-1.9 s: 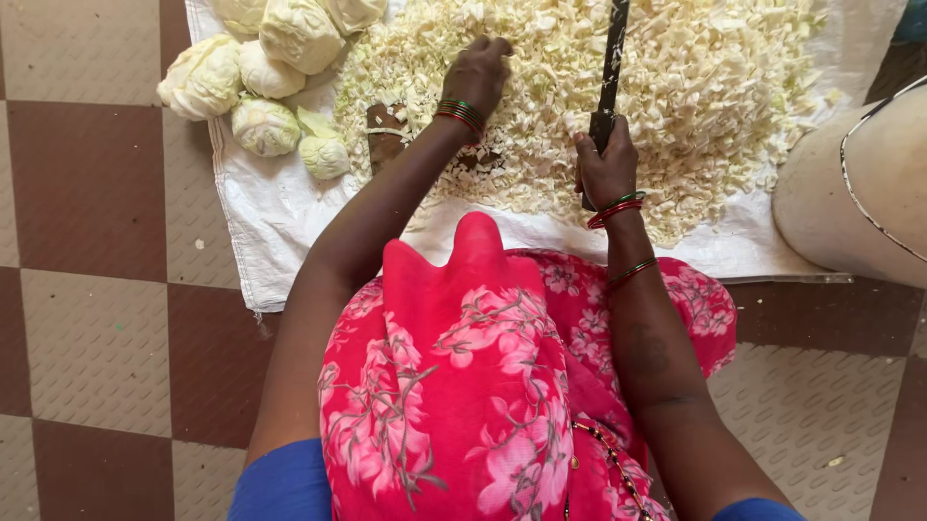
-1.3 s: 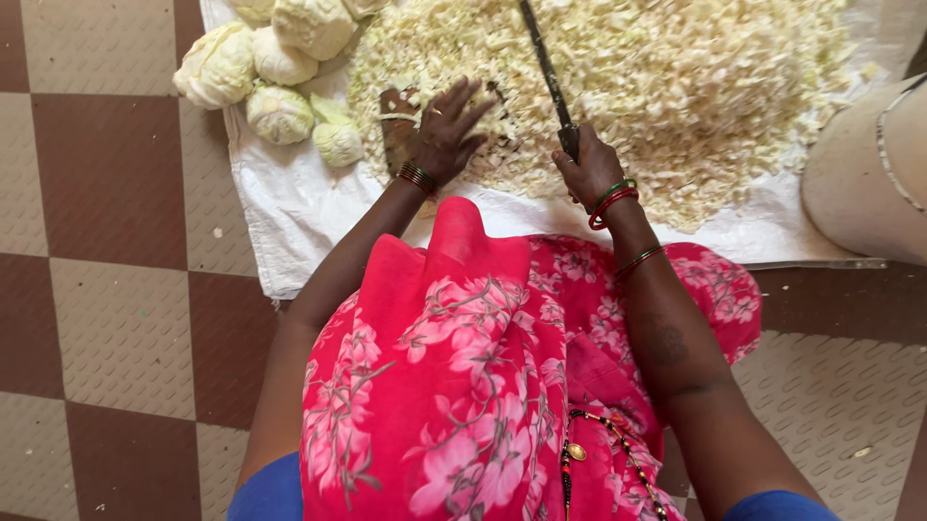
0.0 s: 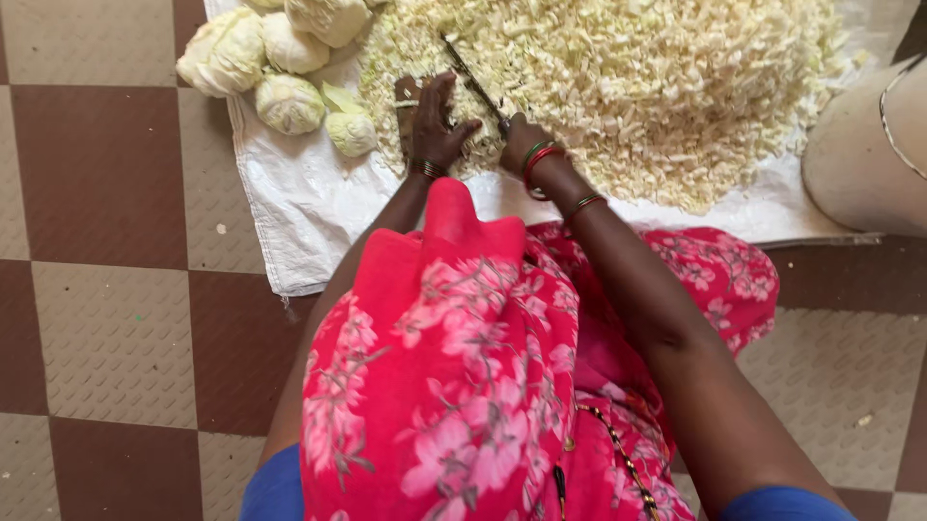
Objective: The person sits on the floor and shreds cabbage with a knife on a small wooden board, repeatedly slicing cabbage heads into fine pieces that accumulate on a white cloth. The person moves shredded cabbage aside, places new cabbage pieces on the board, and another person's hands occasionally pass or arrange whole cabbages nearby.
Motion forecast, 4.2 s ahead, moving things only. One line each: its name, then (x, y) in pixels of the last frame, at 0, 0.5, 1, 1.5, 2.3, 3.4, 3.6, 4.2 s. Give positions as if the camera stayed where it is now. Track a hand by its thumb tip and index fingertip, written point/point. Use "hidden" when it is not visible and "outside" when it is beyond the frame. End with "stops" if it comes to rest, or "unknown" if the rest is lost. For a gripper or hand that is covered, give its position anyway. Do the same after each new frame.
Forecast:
long black-handled knife: (479, 90) (519, 102) (502, 104) (488, 106) (486, 108) outside outside hidden
small pale green cabbage piece: (349, 129) (349, 129) (349, 129) (349, 129) (349, 129) (349, 129) (349, 129) (330, 131)
handful of shredded cabbage: (475, 107) (479, 105) (475, 109) (458, 116) (466, 116) outside hidden hidden
left hand: (489, 120)/(456, 65) (490, 121)/(451, 59) (481, 117)/(445, 65) (412, 90)/(395, 50) (446, 100)/(433, 72) (629, 51)/outside (504, 74)/(493, 14) (338, 157)/(312, 112)
right hand: (515, 152)/(525, 137) (544, 170)/(554, 157) (539, 162)/(552, 141) (519, 166)/(530, 153) (523, 155)/(533, 137) (658, 41)/(676, 31) (637, 64)/(647, 56) (524, 163)/(519, 141)

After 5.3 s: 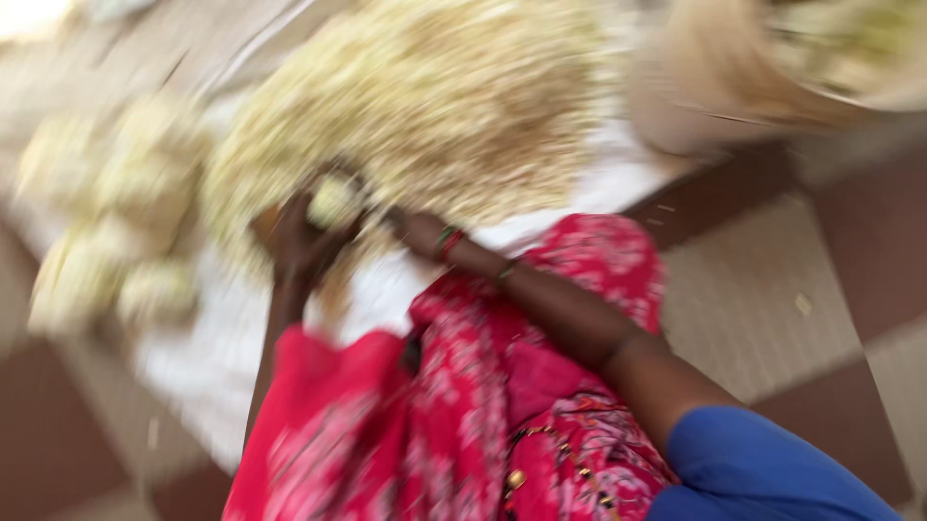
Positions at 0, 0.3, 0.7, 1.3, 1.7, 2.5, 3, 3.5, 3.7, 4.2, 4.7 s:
long black-handled knife: hidden (342, 184) (352, 182) (366, 178) (356, 173) (349, 180) (349, 185) (350, 191) (364, 185) (367, 133) (359, 155)
small pale green cabbage piece: (333, 201) (337, 207) (341, 201) (316, 199) (323, 204) (327, 202) (318, 194) (330, 193) (326, 183) (332, 182) (317, 188)
left hand: (350, 233)/(317, 197) (338, 230)/(305, 183) (345, 218)/(311, 173) (363, 206)/(317, 167) (365, 202)/(315, 160) (364, 201)/(311, 160) (362, 203)/(293, 154) (356, 201)/(294, 153) (358, 206)/(298, 158) (296, 196)/(336, 138) (330, 210)/(300, 171)
right hand: (390, 230)/(381, 207) (382, 243)/(393, 220) (376, 243)/(374, 219) (401, 239)/(416, 216) (388, 222)/(402, 201) (386, 229)/(396, 203) (390, 242)/(402, 216) (390, 238)/(396, 212) (420, 234)/(425, 210) (420, 197)/(432, 179) (408, 214)/(420, 194)

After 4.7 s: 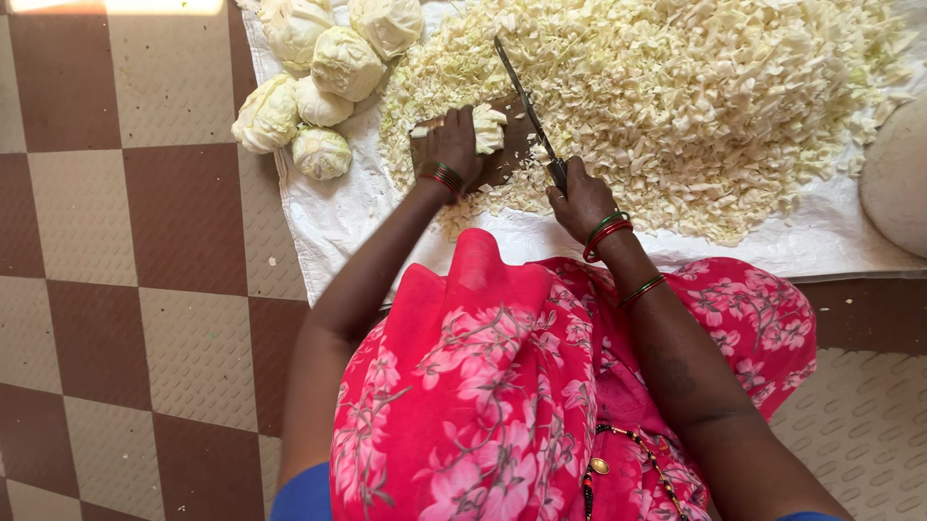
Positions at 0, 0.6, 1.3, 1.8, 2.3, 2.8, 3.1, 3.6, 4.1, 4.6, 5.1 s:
long black-handled knife: (532, 113) (510, 129) (506, 129) (503, 123) (506, 104) (515, 84) (504, 133) (516, 136) (530, 113) (530, 106) (515, 141)
left hand: (478, 154)/(470, 105) (487, 146)/(471, 109) (505, 148)/(474, 108) (487, 141)/(475, 97) (501, 141)/(476, 106) (506, 166)/(479, 94) (484, 154)/(478, 112) (478, 145)/(477, 106) (480, 151)/(479, 108) (479, 150)/(478, 104) (487, 152)/(477, 109)
right hand: (549, 189)/(570, 176) (535, 188)/(551, 168) (519, 184)/(535, 159) (519, 179)/(536, 167) (543, 162)/(554, 142) (540, 157)/(562, 138) (531, 203)/(545, 185) (538, 191)/(553, 173) (560, 176)/(578, 161) (556, 173)/(574, 154) (537, 175)/(552, 152)

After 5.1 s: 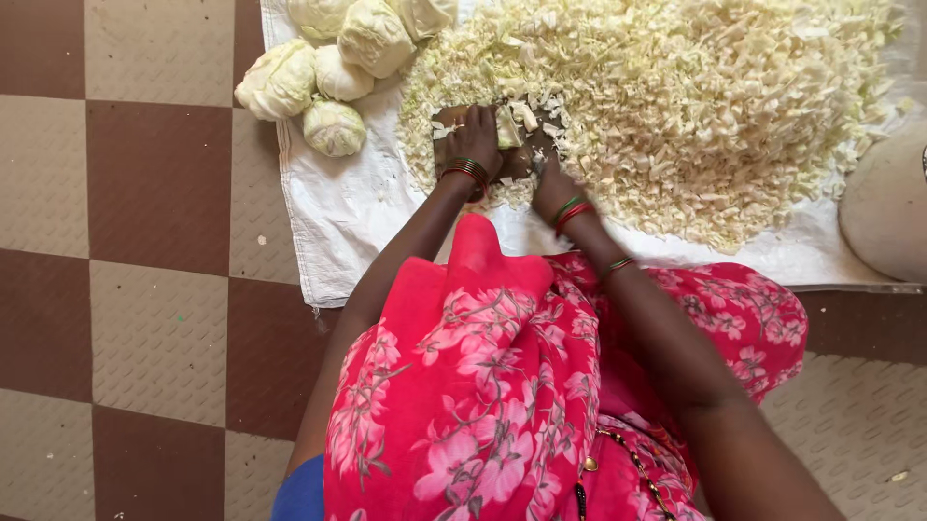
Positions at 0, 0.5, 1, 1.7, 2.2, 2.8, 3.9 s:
long black-handled knife: (524, 142) (510, 120) (548, 118) (511, 136) (522, 130) (534, 117) (525, 140)
small pale green cabbage piece: (505, 127) (505, 128) (505, 130) (502, 130) (504, 129) (496, 133) (494, 144)
left hand: (498, 150)/(493, 106) (488, 149)/(492, 114) (491, 151)/(491, 109) (498, 147)/(489, 101) (488, 143)/(491, 98) (506, 153)/(479, 93) (478, 160)/(493, 116)
right hand: (544, 177)/(558, 157) (527, 188)/(543, 163) (566, 193)/(583, 181) (529, 204)/(547, 184) (536, 191)/(551, 176) (563, 176)/(576, 166) (549, 203)/(561, 199)

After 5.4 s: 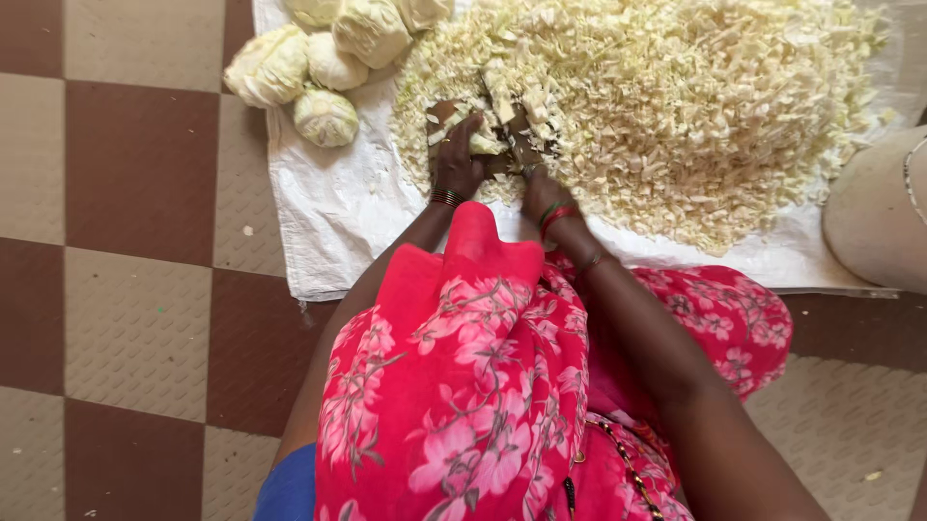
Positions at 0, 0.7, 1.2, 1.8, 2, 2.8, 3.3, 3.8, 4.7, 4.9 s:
long black-handled knife: (507, 130) (521, 117) (493, 148) (485, 127) (499, 122) (522, 115) (522, 108) (521, 125) (499, 128) (496, 137)
left hand: (473, 154)/(484, 110) (483, 150)/(485, 102) (480, 148)/(476, 129) (486, 147)/(471, 130) (491, 151)/(475, 128) (472, 139)/(462, 110) (491, 126)/(478, 96) (495, 129)/(481, 101) (488, 135)/(469, 96) (492, 148)/(468, 105)
right hand: (535, 187)/(540, 169) (546, 174)/(563, 155) (521, 213)/(535, 195) (511, 183)/(526, 169) (529, 190)/(538, 178) (535, 179)/(555, 168) (537, 176)/(555, 165) (545, 182)/(559, 166) (524, 186)/(534, 178) (526, 188)/(538, 177)

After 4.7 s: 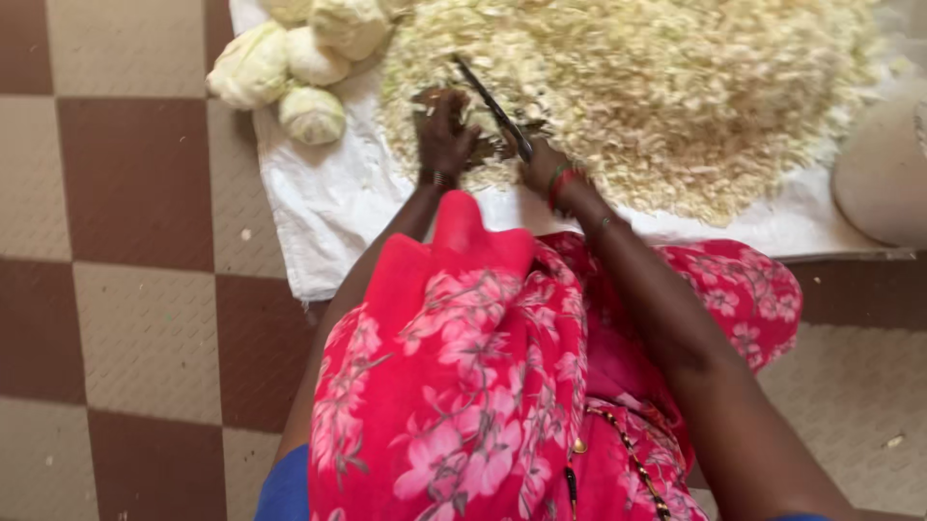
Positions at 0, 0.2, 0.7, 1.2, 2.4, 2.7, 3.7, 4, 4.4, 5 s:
long black-handled knife: (494, 109) (492, 118) (487, 140) (572, 65) (514, 94) (502, 100) (485, 127) (472, 95) (505, 93) (552, 91)
small pale green cabbage piece: (482, 120) (490, 126) (494, 125) (481, 111) (505, 114) (494, 117) (492, 110) (480, 111) (479, 103) (475, 104)
left hand: (483, 117)/(460, 78) (487, 130)/(460, 87) (474, 129)/(444, 82) (469, 120)/(472, 62) (492, 129)/(487, 114) (491, 132)/(490, 112) (474, 128)/(456, 104) (471, 131)/(446, 98) (446, 131)/(422, 89) (440, 129)/(425, 73)
right hand: (524, 167)/(533, 157) (526, 169)/(538, 156) (522, 194)/(535, 168) (572, 137)/(587, 135) (532, 188)/(549, 172) (526, 159)/(542, 146) (519, 179)/(532, 161) (505, 165)/(521, 150) (507, 175)/(511, 163) (558, 167)/(573, 165)

